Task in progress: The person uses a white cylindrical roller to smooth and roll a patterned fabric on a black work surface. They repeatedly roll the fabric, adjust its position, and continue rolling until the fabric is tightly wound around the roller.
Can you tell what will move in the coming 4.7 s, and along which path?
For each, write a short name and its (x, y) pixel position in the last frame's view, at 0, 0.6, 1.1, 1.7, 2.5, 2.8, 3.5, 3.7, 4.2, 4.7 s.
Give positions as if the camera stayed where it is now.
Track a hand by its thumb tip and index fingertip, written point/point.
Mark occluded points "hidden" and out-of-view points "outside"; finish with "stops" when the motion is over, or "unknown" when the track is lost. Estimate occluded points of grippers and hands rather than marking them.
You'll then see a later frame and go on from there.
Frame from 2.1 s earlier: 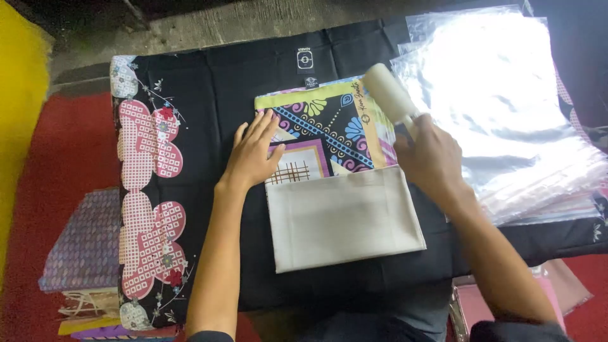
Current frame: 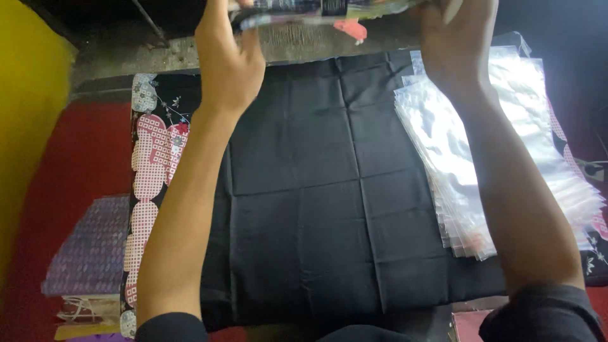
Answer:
white lint roller: (452, 10) (406, 199) (397, 226) (384, 224) (317, 262) (303, 195) (298, 185) (294, 222) (289, 135) (305, 129)
folded white patterned fabric: (333, 10) (324, 150) (328, 162) (326, 166) (328, 156) (324, 162) stops
left hand: (248, 18)/(251, 9) (264, 227)/(284, 219) (272, 255)/(289, 250) (287, 260)/(287, 258) (276, 170)/(277, 169) (263, 162)/(275, 171) (248, 162)/(269, 165) (246, 161)/(269, 163) (276, 185)/(267, 194) (278, 174)/(277, 176)
right hand: (429, 5)/outside (409, 211)/(413, 212) (404, 242)/(407, 236) (404, 252)/(414, 250) (352, 268)/(353, 258) (331, 214)/(336, 205) (326, 202)/(327, 191) (330, 225)/(323, 211) (315, 151)/(321, 139) (332, 156)/(333, 144)

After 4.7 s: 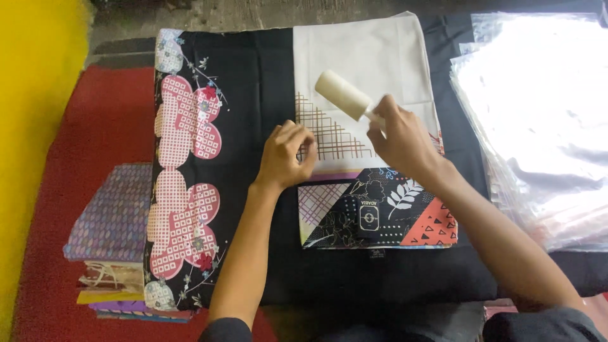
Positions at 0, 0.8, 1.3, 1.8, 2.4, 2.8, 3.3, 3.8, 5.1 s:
white lint roller: (346, 97) (411, 112) (424, 120) (373, 155) (380, 169) (454, 148) (447, 172) (435, 208) (374, 255)
left hand: (313, 146)/(312, 148) (318, 146)/(318, 116) stops
right hand: (373, 130)/(376, 115) (421, 156)/(427, 146) (431, 159)/(435, 153) (394, 197)/(394, 186) (399, 208)/(401, 200) (455, 196)/(463, 185) (448, 223)/(454, 213) (440, 259)/(449, 253) (415, 274)/(420, 266)

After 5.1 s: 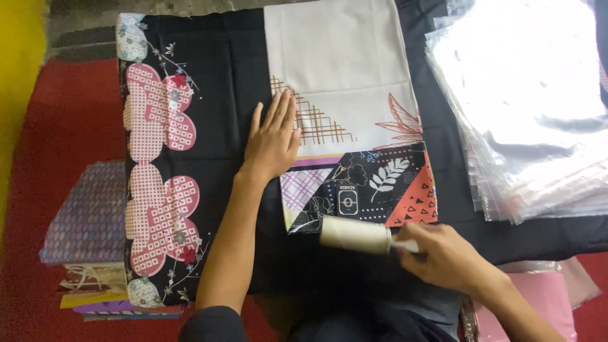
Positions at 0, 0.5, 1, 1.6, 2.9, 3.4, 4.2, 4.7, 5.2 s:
white lint roller: (358, 236) (322, 228) (310, 201) (306, 131) (361, 125) (410, 101) (369, 133) (375, 160) (404, 169)
left hand: (300, 131)/(295, 99) (298, 130)/(295, 97) (287, 116)/(293, 91) (252, 108)/(273, 92) (301, 129)/(293, 98) (299, 129)/(293, 97) (305, 133)/(296, 101) stops
right hand: (398, 250)/(403, 243) (364, 240)/(367, 237) (353, 214)/(352, 211) (344, 155)/(346, 144) (388, 164)/(390, 156) (421, 146)/(427, 137) (385, 170)/(386, 163) (397, 196)/(402, 187) (424, 212)/(437, 198)

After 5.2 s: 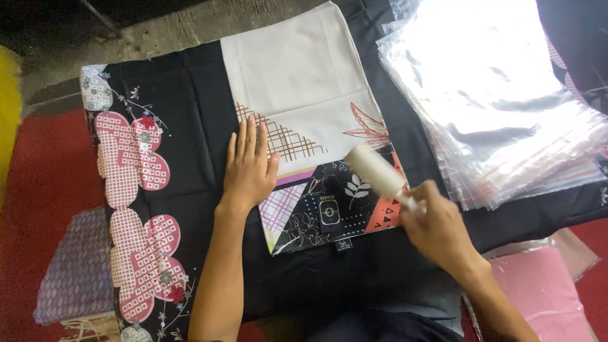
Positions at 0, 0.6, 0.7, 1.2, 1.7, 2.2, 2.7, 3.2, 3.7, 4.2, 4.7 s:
white lint roller: (378, 174) (388, 196) (380, 209) (374, 200) (346, 192) (307, 242) (292, 263) (378, 218) (394, 182) (403, 164) (411, 139)
left hand: (278, 156)/(264, 126) (278, 156)/(263, 123) (277, 156)/(263, 123) (280, 156)/(277, 132) (282, 155)/(276, 136) (268, 147)/(274, 144) (277, 157)/(277, 141) (308, 234)/(309, 204) (306, 258)/(308, 220) (287, 221)/(296, 216) (287, 213)/(292, 212)
right hand: (404, 214)/(413, 198) (416, 238)/(425, 224) (410, 245)/(414, 231) (406, 231)/(412, 222) (382, 215)/(384, 205) (349, 246)/(348, 238) (334, 266)/(330, 253) (404, 234)/(399, 213) (402, 200)/(413, 191) (407, 192)/(416, 182) (414, 179)/(414, 166)

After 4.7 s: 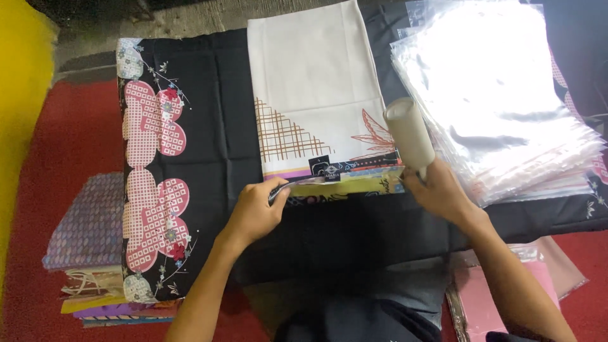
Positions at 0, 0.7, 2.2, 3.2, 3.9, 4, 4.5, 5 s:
white lint roller: (410, 136) (396, 134) (381, 173) (353, 175) (327, 184) (324, 186) (309, 184) (294, 190)
left hand: (287, 188)/(291, 189) (282, 176)/(278, 180) (299, 180)/(295, 179) (300, 177)/(295, 179) (287, 168)/(289, 172) (284, 162)/(287, 171) (270, 151)/(285, 163) (270, 145)/(287, 166)
right hand: (410, 173)/(411, 162) (397, 167)/(407, 163) (400, 200)/(407, 197) (378, 201)/(386, 190) (360, 203)/(365, 197) (354, 204)/(359, 196) (348, 203)/(349, 203) (331, 204)/(331, 199)

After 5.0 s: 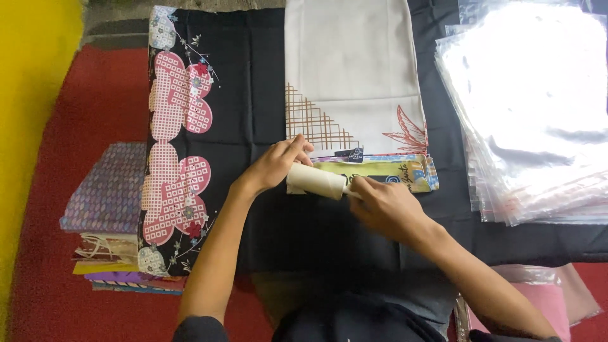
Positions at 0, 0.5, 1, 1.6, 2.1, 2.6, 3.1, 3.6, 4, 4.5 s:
white lint roller: (319, 181) (312, 178) (362, 169) (420, 151) (424, 158) (413, 177) (349, 184) (314, 192) (340, 151) (417, 164)
left hand: (301, 133)/(314, 156) (275, 144)/(288, 151) (309, 166)/(309, 165) (315, 163)/(309, 166) (324, 164)/(316, 166) (324, 166)/(316, 166) (314, 147)/(311, 160) (282, 129)/(296, 143) (309, 152)/(313, 158) (320, 167)/(320, 168)
right hand: (356, 201)/(356, 196) (343, 182)/(339, 175) (391, 207)/(397, 197) (437, 190)/(447, 186) (441, 192)/(448, 190) (434, 212)/(441, 205) (374, 213)/(379, 207) (349, 197)/(348, 188) (364, 178)/(373, 171) (432, 196)/(444, 196)

